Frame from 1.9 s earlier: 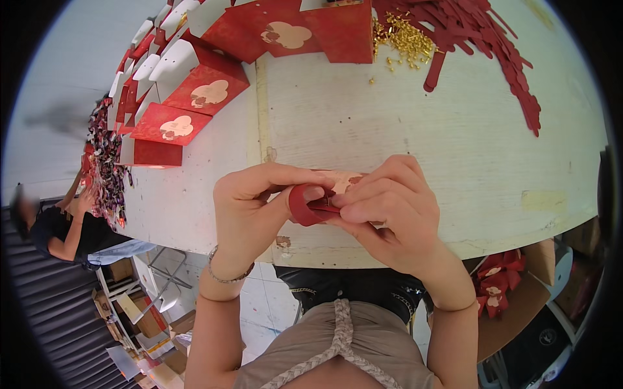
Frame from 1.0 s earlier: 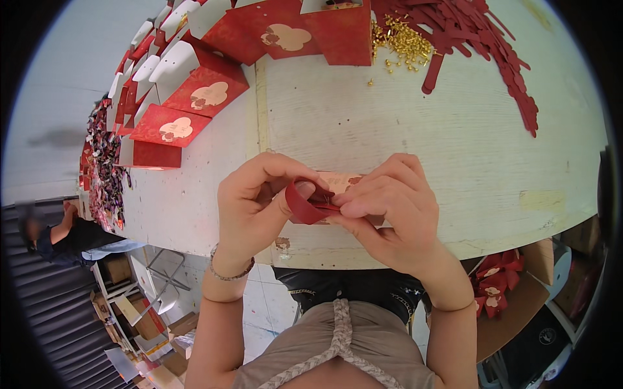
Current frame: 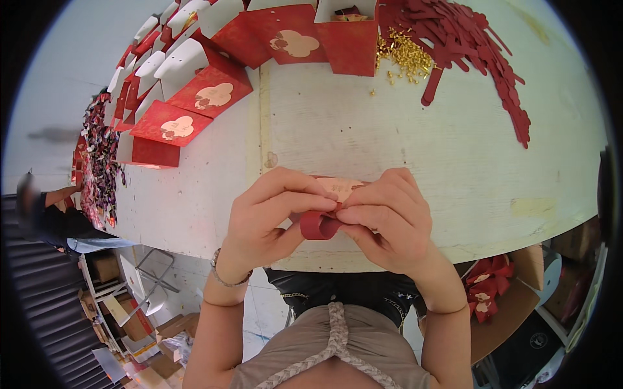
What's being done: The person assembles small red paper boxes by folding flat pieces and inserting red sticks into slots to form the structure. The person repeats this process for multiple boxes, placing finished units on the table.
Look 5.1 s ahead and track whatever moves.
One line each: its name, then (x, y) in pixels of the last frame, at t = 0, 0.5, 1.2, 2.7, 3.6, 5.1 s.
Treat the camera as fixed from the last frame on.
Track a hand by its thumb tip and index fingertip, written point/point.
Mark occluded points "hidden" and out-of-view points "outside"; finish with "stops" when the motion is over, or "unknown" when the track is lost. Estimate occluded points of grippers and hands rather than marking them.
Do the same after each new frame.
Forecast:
red paper gift box: (337, 194) (347, 208) (358, 225) hidden hidden hidden
red paper gift box: (208, 86) (208, 86) (208, 86) (347, 191) (343, 207) (349, 161)
dark red handle strip: (318, 226) (331, 201) (362, 206) hidden hidden (328, 147)
left hand: (317, 215)/(329, 203) (321, 211)/(327, 198) (339, 211)/(342, 196) (302, 173)/(292, 153) (300, 184)/(311, 185) (312, 155)/(312, 145)
right hand: (343, 224)/(349, 213) (345, 211)/(354, 206) (373, 203)/(360, 197) (347, 172)/(351, 143) (359, 191)/(340, 194) (363, 163)/(361, 156)

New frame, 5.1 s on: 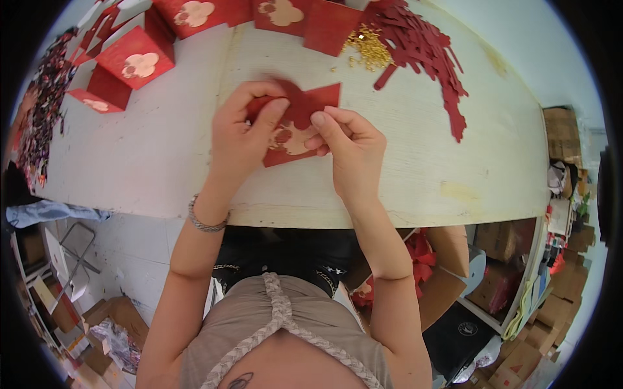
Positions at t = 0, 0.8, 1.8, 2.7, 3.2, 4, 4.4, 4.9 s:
red paper gift box: (297, 126) (275, 131) (266, 130) (277, 120) (267, 114) (234, 93) (224, 81) (219, 80)
dark red handle strip: (294, 99) (234, 121) (282, 174) (267, 191) (289, 193) (291, 211) (282, 204) (282, 200)
left hand: (279, 102)/(280, 94) (256, 108)/(258, 99) (255, 129)/(260, 120) (264, 140)/(263, 124) (269, 149)/(265, 136) (271, 167)/(267, 145) (269, 162)/(262, 146) (269, 158)/(261, 144)
right hand: (322, 118)/(320, 113) (333, 93)/(334, 84) (271, 151)/(271, 136) (284, 150)/(286, 133) (278, 153)/(283, 140) (287, 174)/(291, 156) (287, 172)/(286, 151) (290, 174)/(280, 148)

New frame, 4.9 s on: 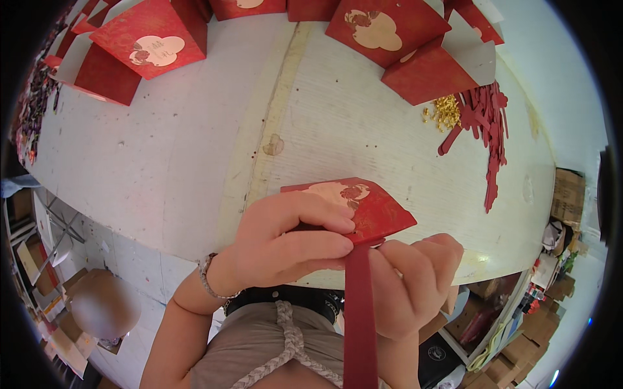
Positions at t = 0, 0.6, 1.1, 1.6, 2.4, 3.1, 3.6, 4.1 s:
red paper gift box: (352, 210) (351, 211) (352, 214) (342, 213) (332, 242) (338, 223) stops
dark red handle strip: (360, 317) (372, 317) (367, 315) (375, 317) (339, 204) (302, 243) (301, 256) (309, 285)
small gold fastener: hidden hidden hidden hidden (334, 225) (321, 245) (322, 245) (329, 240)
left hand: (346, 257)/(345, 247) (344, 263)/(345, 238) (341, 263)/(353, 247) (339, 253)/(342, 245) (299, 235)/(303, 245) (292, 224)/(307, 210) (287, 227)/(302, 214) (314, 265)/(307, 266)
right hand: (361, 272)/(364, 252) (377, 263)/(373, 249) (372, 269)/(370, 262) (345, 252)/(365, 243) (340, 227)/(355, 223) (329, 266)/(346, 262) (329, 268)/(347, 259) (331, 260)/(350, 249)

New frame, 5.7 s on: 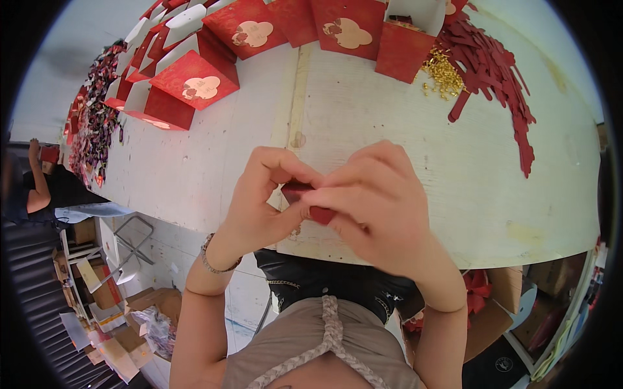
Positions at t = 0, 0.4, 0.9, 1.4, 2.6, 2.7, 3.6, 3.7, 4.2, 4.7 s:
red paper gift box: (313, 199) (341, 212) (346, 214) (348, 222) hidden hidden hidden hidden hidden hidden
red paper gift box: (196, 76) (196, 76) (196, 76) (196, 76) (348, 168) (345, 170) (354, 187) (352, 187) (358, 174) (370, 180)
dark red handle strip: (321, 213) (351, 198) (344, 197) (354, 202) hidden hidden hidden hidden hidden hidden
left hand: (313, 197)/(301, 169) (322, 201)/(331, 186) (320, 198)/(327, 188) (336, 206)/(336, 198) (310, 213)/(289, 166) (316, 216)/(292, 169) (293, 168)/(313, 155) (294, 159)/(316, 150) (302, 142)/(328, 134) (323, 158)/(337, 151)
right hand: (326, 211)/(320, 193) (338, 207)/(346, 192) (365, 207)/(369, 194) (357, 208)/(357, 199) (346, 223)/(390, 178) (344, 235)/(387, 193) (383, 182)/(397, 159) (388, 179)/(405, 163) (358, 223)/(389, 159) (380, 187)/(394, 178)

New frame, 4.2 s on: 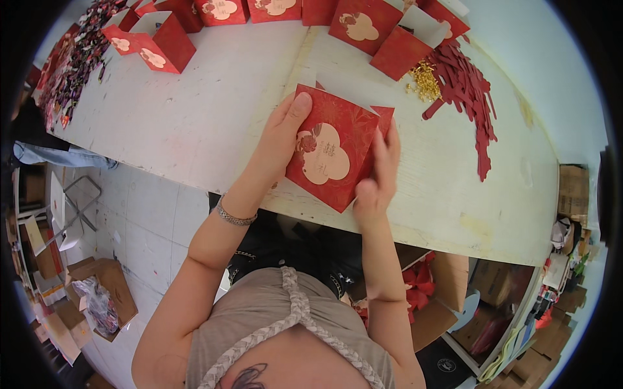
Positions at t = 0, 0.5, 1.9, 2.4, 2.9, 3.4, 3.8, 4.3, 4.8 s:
red paper gift box: (333, 146) (343, 153) (320, 151) (318, 150) (344, 154) (349, 145) (340, 159) (333, 166) (332, 167)
left hand: (305, 94)/(324, 98) (321, 112)/(330, 112) (296, 93)/(316, 96) (298, 96)/(319, 103) (319, 110)/(321, 116) (334, 103)/(331, 88) (334, 115)/(343, 101) (345, 118)/(347, 113) (330, 119)/(335, 118)
right hand: (344, 173)/(378, 124) (365, 146)/(377, 143) (350, 158)/(350, 132) (356, 148)/(350, 140) (369, 134)/(378, 132) (381, 114)/(380, 99) (370, 126)/(372, 107) (365, 127)/(367, 119) (367, 135)/(367, 136)

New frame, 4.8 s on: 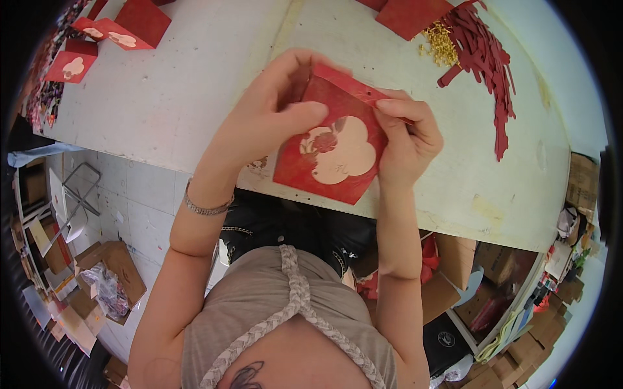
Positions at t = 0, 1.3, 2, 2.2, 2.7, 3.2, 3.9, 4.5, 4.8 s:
red paper gift box: (333, 138) (332, 126) (357, 104) (352, 101) (350, 112) (357, 109) (354, 104) (348, 109) (362, 113)
dark red handle strip: hidden hidden hidden hidden hidden (416, 116) (322, 80) (365, 138) (372, 168)
left hand: (327, 84)/(334, 83) (319, 70)/(327, 46) (340, 68)/(338, 67) (334, 64)/(335, 58) (338, 78)/(343, 71) (347, 72)/(352, 66) (340, 68)/(340, 56) (346, 88)/(350, 75) (349, 118)/(350, 104)
right hand: (375, 104)/(375, 106) (380, 114)/(380, 90) (477, 60)/(480, 50) (467, 61)/(464, 48) (485, 55)/(481, 53) (395, 109)/(399, 99) (465, 103)/(463, 97) (364, 115)/(373, 104) (364, 128)/(377, 117)

